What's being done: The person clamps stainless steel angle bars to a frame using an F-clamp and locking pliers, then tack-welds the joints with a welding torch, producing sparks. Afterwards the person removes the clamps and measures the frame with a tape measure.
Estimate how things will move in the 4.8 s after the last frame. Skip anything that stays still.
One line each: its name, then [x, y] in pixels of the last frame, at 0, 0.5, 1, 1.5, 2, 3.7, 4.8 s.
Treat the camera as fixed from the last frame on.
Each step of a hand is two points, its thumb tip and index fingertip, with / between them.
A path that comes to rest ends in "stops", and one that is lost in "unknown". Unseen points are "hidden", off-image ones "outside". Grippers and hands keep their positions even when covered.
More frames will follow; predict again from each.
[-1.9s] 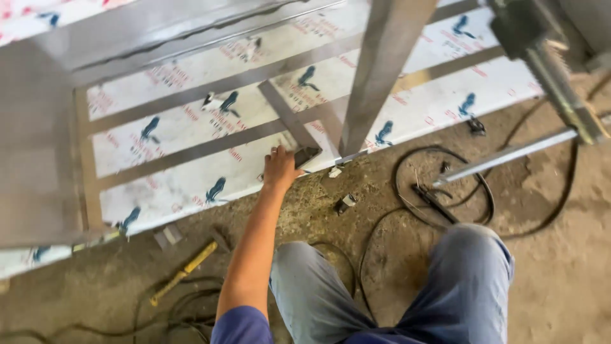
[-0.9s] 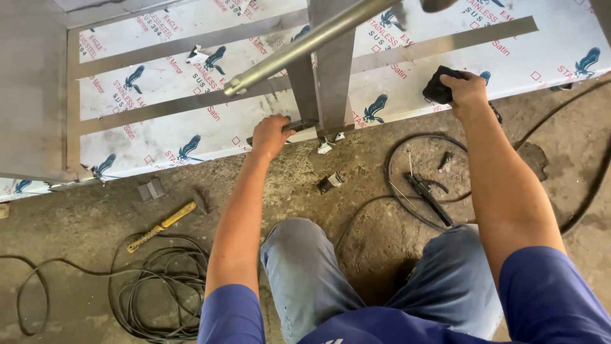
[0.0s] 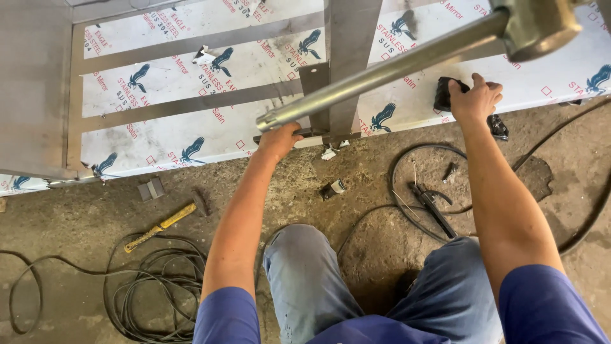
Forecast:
metal try square: [313, 110] [314, 107] [256, 113] [260, 121] [236, 97] stops
black tape measure: [449, 94] [459, 113] [459, 113] [459, 113] [459, 113] hidden hidden
black welding electrode holder: [432, 209] [432, 209] [432, 209] [424, 218] [422, 213] [589, 101] outside
left hand: [304, 138]/[299, 130] [300, 144]/[295, 133] [269, 146]/[265, 135] [299, 157]/[293, 155] [390, 199]/[387, 195] unknown
right hand: [451, 84]/[476, 76] [467, 83]/[488, 72] [446, 210]/[450, 202] [432, 240]/[440, 227] [435, 228]/[445, 224] [548, 174]/[566, 128] [468, 114]/[534, 36]

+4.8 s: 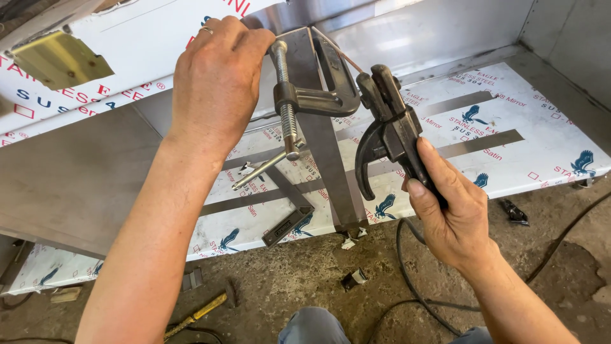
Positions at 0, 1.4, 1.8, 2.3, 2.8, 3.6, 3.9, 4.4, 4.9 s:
left hand: [250, 50]/[264, 45] [250, 52]/[264, 47] [249, 51]/[263, 47] [249, 50]/[265, 42] [252, 48]/[264, 43] [251, 46]/[268, 35] [251, 44]/[273, 27] stops

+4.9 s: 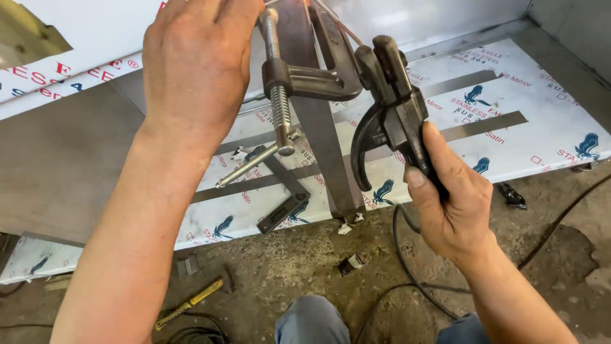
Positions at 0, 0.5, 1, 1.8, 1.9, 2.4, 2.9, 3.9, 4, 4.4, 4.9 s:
black welding electrode holder: [399, 113] [396, 114] [397, 113] [398, 112] [398, 112] [396, 111] [401, 111] [389, 107] [391, 105] [410, 119] [403, 63]
left hand: [230, 28]/[255, 1] [234, 33]/[247, 17] [235, 30]/[257, 6] [231, 28]/[256, 2] [233, 25]/[257, 3] [233, 28]/[256, 8] [233, 33]/[262, 6] [222, 39]/[241, 20] [212, 47]/[233, 27] [210, 44]/[216, 30] [184, 41]/[179, 28]
right hand: [415, 171]/[432, 126] [409, 170]/[427, 124] [410, 171]/[428, 126] [409, 169]/[428, 125] [409, 169]/[428, 125] [410, 169]/[428, 123] [412, 171]/[431, 126] [406, 163]/[420, 118] [408, 162]/[421, 116] [422, 174]/[443, 131] [424, 147]/[449, 71]

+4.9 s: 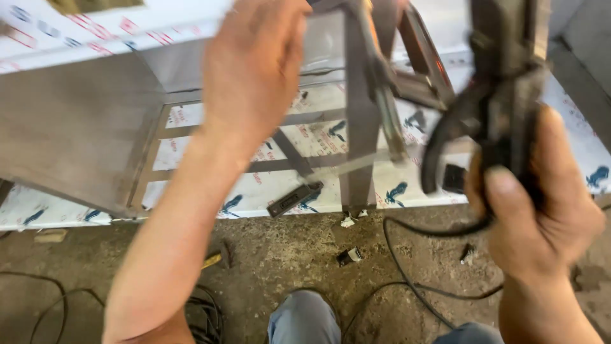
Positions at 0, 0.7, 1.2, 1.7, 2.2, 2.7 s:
black welding electrode holder: [504, 100] hidden hidden hidden hidden outside

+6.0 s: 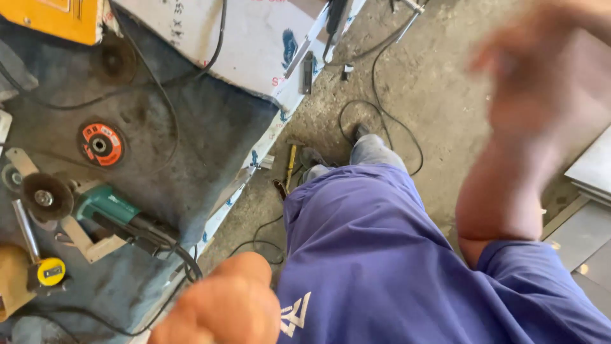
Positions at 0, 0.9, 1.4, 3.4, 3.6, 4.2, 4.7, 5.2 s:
black welding electrode holder: [336, 17] outside outside [400, 38] [400, 39] [400, 36] [397, 41] [396, 40]
right hand: [480, 38]/[469, 47] outside [427, 13]/[419, 6] [393, 49]/[409, 35] [394, 50]/[410, 37] [394, 49]/[409, 34] [391, 52]/[405, 38] [391, 52]/[404, 35]

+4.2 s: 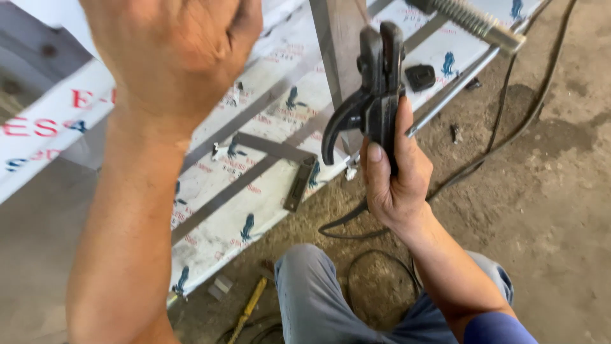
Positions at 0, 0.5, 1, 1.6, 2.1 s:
black welding electrode holder: [380, 103] [374, 119] stops
left hand: [220, 9]/[217, 27] [239, 1]/[238, 21] [244, 0]/[244, 23] [243, 0]/[244, 25] outside/[241, 27]
right hand: [378, 147]/[409, 106] [374, 157]/[400, 117] stops

